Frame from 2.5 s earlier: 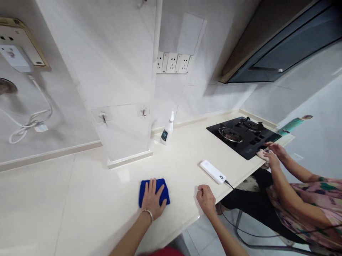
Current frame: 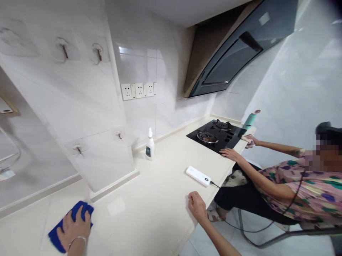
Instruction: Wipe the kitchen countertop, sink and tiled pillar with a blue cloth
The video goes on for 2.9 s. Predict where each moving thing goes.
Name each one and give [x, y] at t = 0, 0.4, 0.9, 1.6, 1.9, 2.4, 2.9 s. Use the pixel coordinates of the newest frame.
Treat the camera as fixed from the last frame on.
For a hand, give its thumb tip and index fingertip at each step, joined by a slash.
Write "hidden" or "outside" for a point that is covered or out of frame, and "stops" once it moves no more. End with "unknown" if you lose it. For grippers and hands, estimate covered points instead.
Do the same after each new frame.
blue cloth: [71, 226] [79, 231] [118, 223] [135, 218] [110, 218] [111, 218] [109, 222]
left hand: [86, 212]/[80, 207] [95, 216]/[87, 212] [131, 217]/[125, 207] [137, 223]/[145, 211] [118, 218]/[118, 207] [127, 212]/[118, 204] [123, 214]/[116, 205]

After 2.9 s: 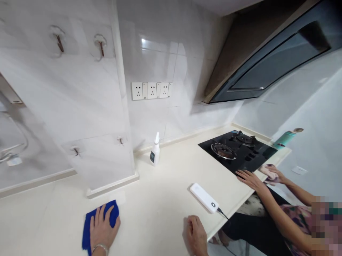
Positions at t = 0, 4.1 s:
blue cloth: [100, 224] [61, 224]
left hand: [115, 219]/[111, 207] [73, 216]/[75, 205]
right hand: [191, 225]/[188, 224] [176, 240]/[176, 235]

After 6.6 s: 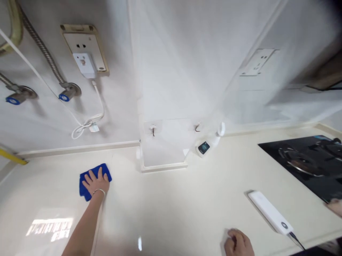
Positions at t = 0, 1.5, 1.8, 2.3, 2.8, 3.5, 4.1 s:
blue cloth: [95, 181] [131, 209] [124, 188] [129, 163] [129, 154] [140, 202] [215, 240]
left hand: [105, 174]/[99, 169] [145, 202]/[142, 191] [136, 181]/[133, 173] [138, 158]/[138, 153] [139, 150]/[139, 147] [153, 198]/[152, 187] [204, 238]/[211, 231]

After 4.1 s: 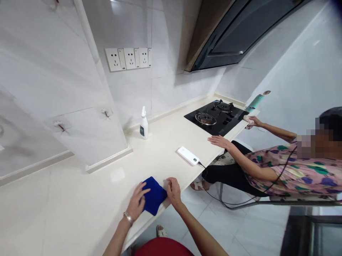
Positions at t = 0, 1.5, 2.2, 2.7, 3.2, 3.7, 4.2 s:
blue cloth: [152, 196] [96, 218] [167, 201] [173, 180] [114, 220] [160, 191] [143, 162]
left hand: [144, 198]/[149, 191] outside unknown
right hand: [170, 186]/[166, 181] [86, 238]/[81, 223] [171, 212]/[160, 204] [167, 183]/[166, 171] [109, 238]/[102, 220] [160, 201]/[150, 191] [136, 166]/[139, 155]

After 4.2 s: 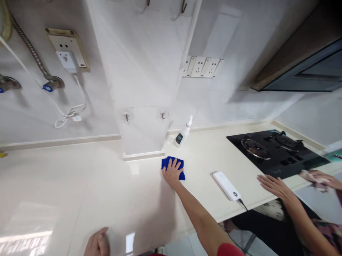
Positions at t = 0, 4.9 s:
blue cloth: [173, 168] [86, 174]
left hand: [100, 236]/[105, 229] [102, 174]/[99, 163]

